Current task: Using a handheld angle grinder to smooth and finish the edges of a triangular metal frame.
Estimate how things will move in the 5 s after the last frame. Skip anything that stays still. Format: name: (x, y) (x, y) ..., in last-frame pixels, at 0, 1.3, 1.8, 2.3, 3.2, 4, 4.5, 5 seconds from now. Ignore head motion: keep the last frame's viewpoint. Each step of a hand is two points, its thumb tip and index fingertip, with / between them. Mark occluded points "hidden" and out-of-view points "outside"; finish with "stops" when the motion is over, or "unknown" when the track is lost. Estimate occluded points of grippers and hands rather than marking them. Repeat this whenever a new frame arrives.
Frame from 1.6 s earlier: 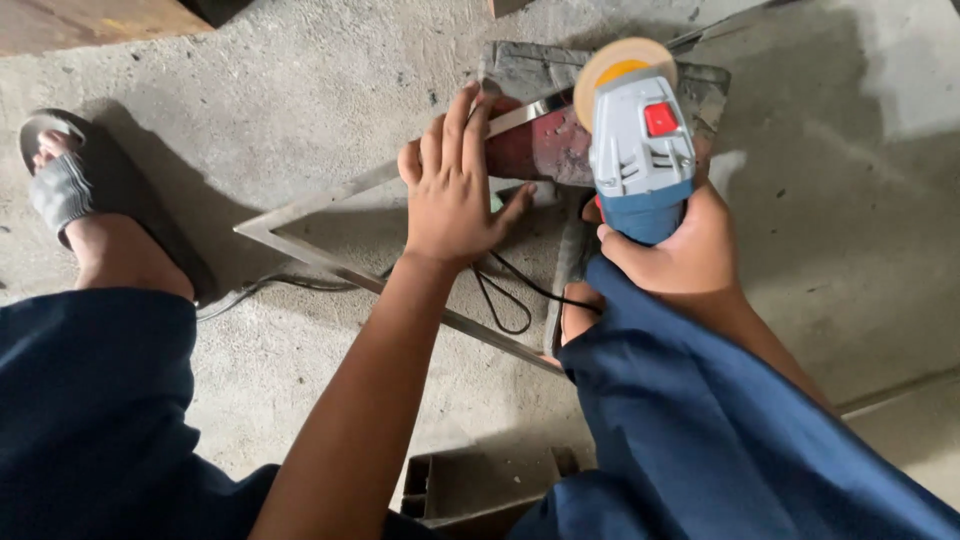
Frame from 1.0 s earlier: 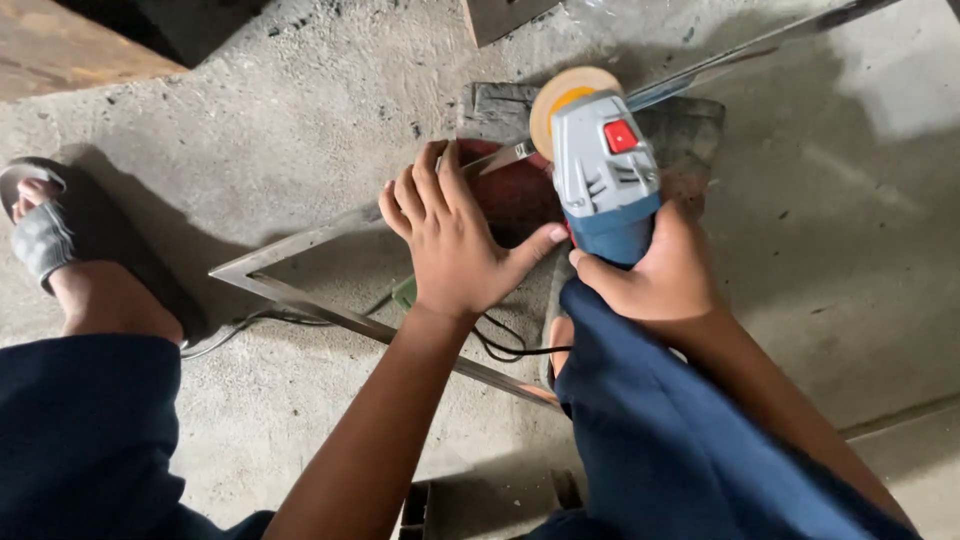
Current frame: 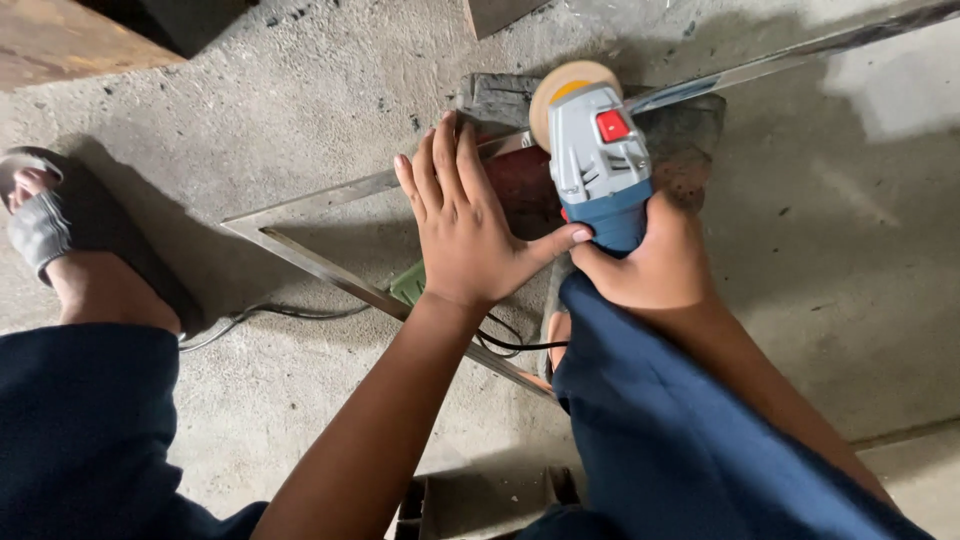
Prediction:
blue and silver angle grinder: (603, 183) (617, 177) (635, 169) (625, 166) (595, 184) (647, 166) (667, 160) (640, 161)
right hand: (577, 234)/(598, 200) (581, 227)/(602, 195) (580, 222)/(637, 194) (572, 226)/(618, 196) (565, 236)/(586, 199) (586, 210)/(641, 170) (615, 209)/(634, 188) (581, 215)/(641, 180)

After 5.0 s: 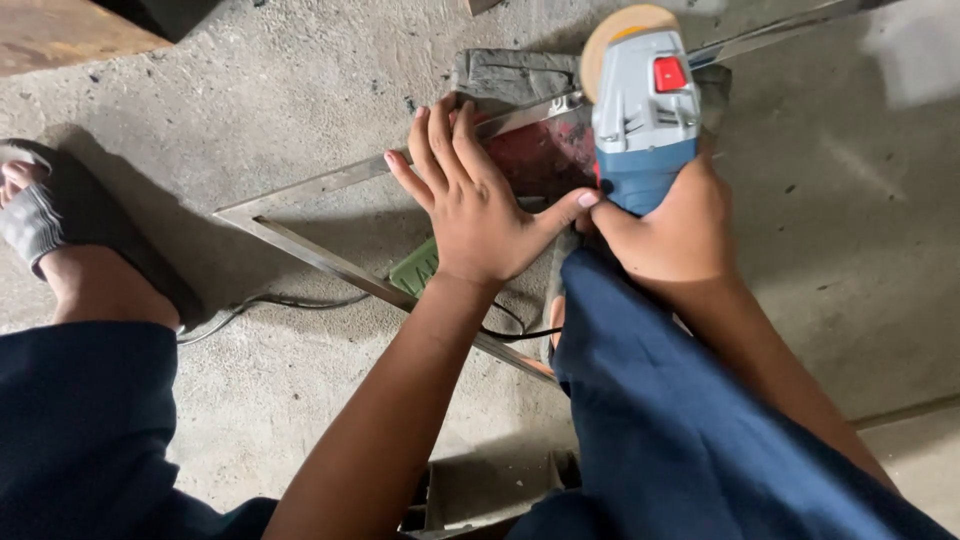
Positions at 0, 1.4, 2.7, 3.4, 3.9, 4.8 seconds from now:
blue and silver angle grinder: (646, 138) (601, 151) (626, 145) (645, 139) (678, 126) (636, 141)
right hand: (586, 195)/(648, 158) (570, 212)/(604, 192) (583, 200)/(612, 172) (587, 206)/(615, 187) (623, 184)/(644, 179) (593, 203)/(658, 164)

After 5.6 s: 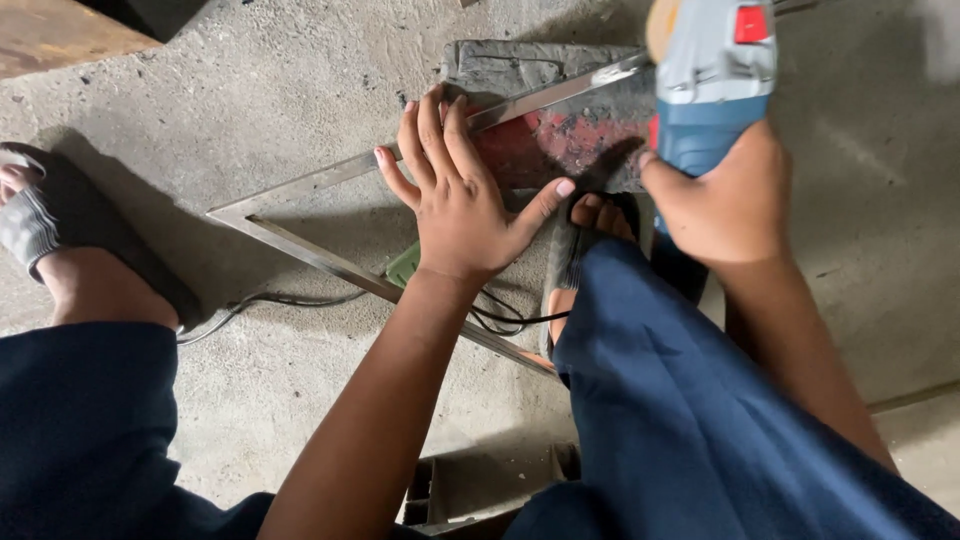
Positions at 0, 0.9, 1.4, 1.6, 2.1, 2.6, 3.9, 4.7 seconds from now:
blue and silver angle grinder: (710, 108) (747, 117) (742, 106) (729, 118) (723, 115) (720, 116) (716, 114) (681, 131)
left hand: (573, 183)/(451, 103) (559, 180)/(451, 105) (554, 178)/(450, 104) stops
right hand: (650, 153)/(684, 135) (686, 156)/(714, 146) (681, 146)/(723, 151) (674, 157)/(719, 159) (672, 163)/(711, 144) (665, 159)/(717, 137) (660, 159)/(718, 124) (636, 185)/(678, 134)

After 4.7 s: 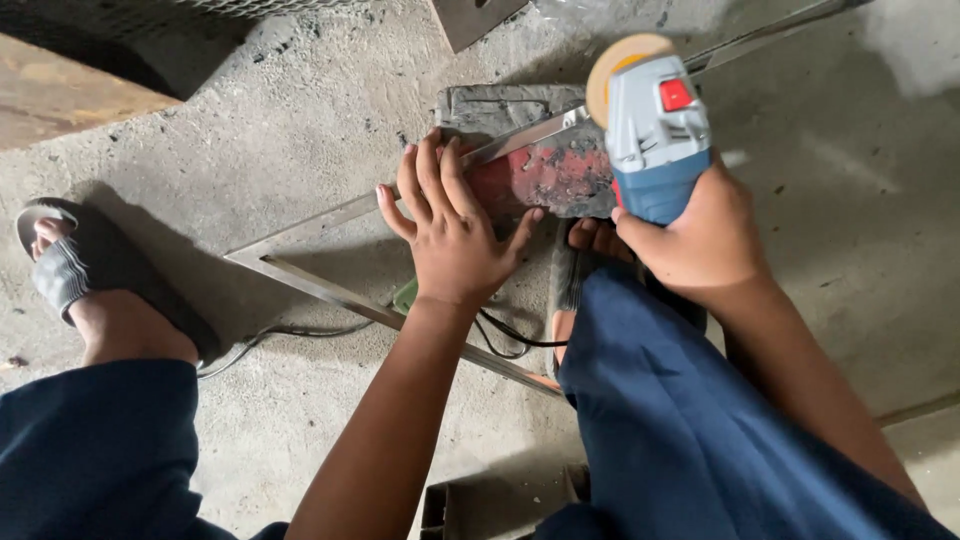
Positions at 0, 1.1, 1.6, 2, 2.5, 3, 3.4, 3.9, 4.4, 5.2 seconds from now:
blue and silver angle grinder: (660, 158) (661, 173) (639, 167) (617, 177) (589, 196) (585, 182) (575, 182) (593, 177) (574, 188) (744, 132)
left hand: (540, 209)/(444, 146) (539, 207)/(445, 147) (537, 207)/(445, 147) (539, 212)/(446, 145) (557, 231)/(441, 147) (557, 232)/(439, 148) (559, 234)/(441, 147) (556, 225)/(439, 147) (530, 229)/(446, 146) (530, 219)/(443, 144)
right hand: (622, 210)/(659, 160) (617, 226)/(664, 191) (607, 226)/(637, 187) (582, 235)/(642, 179) (566, 248)/(612, 231) (559, 236)/(606, 183) (552, 242)/(605, 214) (562, 230)/(613, 212) (557, 241)/(610, 200) (685, 167)/(725, 165)

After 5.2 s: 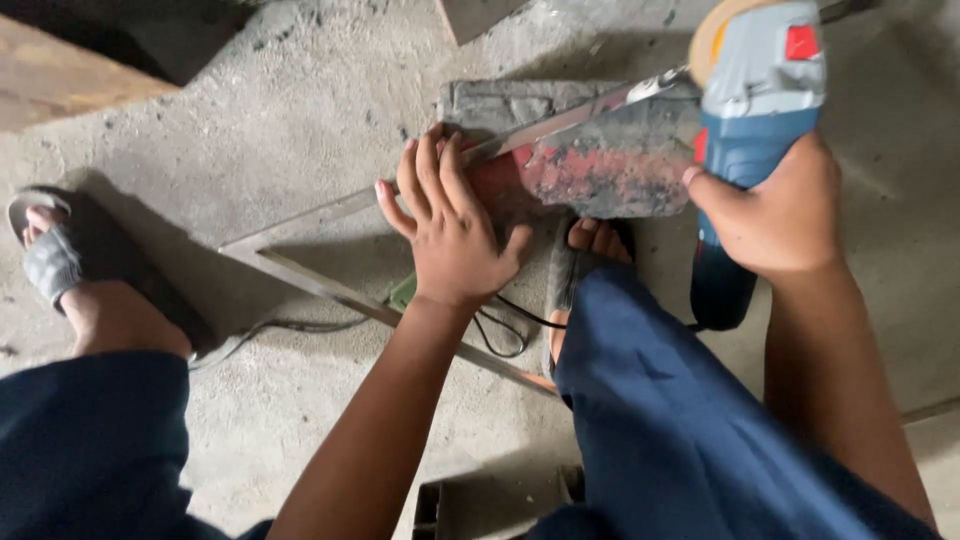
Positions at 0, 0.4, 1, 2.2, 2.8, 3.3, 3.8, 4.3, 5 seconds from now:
blue and silver angle grinder: (754, 135) (745, 148) (574, 187) (763, 122) (817, 179) (770, 199) (673, 214) (637, 198) (606, 188)
triangular metal frame: (487, 148) (489, 151) (483, 154) (483, 154) (489, 155) (488, 151) (518, 147) (523, 139) (511, 147)
left hand: (535, 219)/(448, 140) (532, 220)/(451, 141) (532, 222)/(453, 141) (525, 221)/(450, 143) (401, 218)/(367, 173) (403, 194)/(358, 208) (457, 169)/(401, 183) (602, 266)/(504, 191) (583, 238)/(442, 150)
right hand: (693, 169)/(734, 168) (686, 183)/(704, 143) (565, 241)/(609, 182) (706, 155)/(726, 140) (742, 210)/(760, 208) (697, 231)/(736, 217) (626, 256)/(653, 217) (600, 258)/(629, 205) (576, 240)/(620, 197)

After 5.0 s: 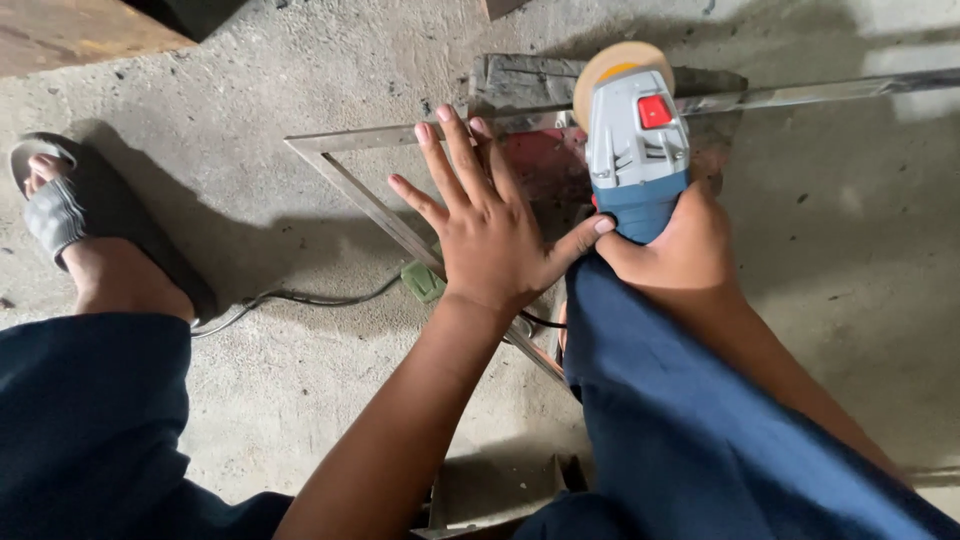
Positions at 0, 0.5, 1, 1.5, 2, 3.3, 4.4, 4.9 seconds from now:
blue and silver angle grinder: (639, 172) (621, 175) (611, 182) (602, 174) (598, 168) (605, 160) (640, 153) (646, 155)
triangular metal frame: (550, 118) (540, 120) (533, 120) (523, 122) (519, 123) (525, 122) (538, 119) (544, 120)
left hand: (615, 221)/(476, 118) (608, 223)/(482, 116) (599, 233)/(477, 118) (587, 226)/(477, 120) (585, 223)/(480, 120) (588, 215)/(473, 120) (609, 203)/(468, 119) (614, 205)/(473, 121)
right hand: (603, 224)/(652, 182) (591, 228)/(609, 197) (580, 240)/(618, 192) (567, 226)/(606, 190) (562, 227)/(583, 202) (568, 217)/(580, 192) (592, 202)/(603, 188) (597, 205)/(630, 169)

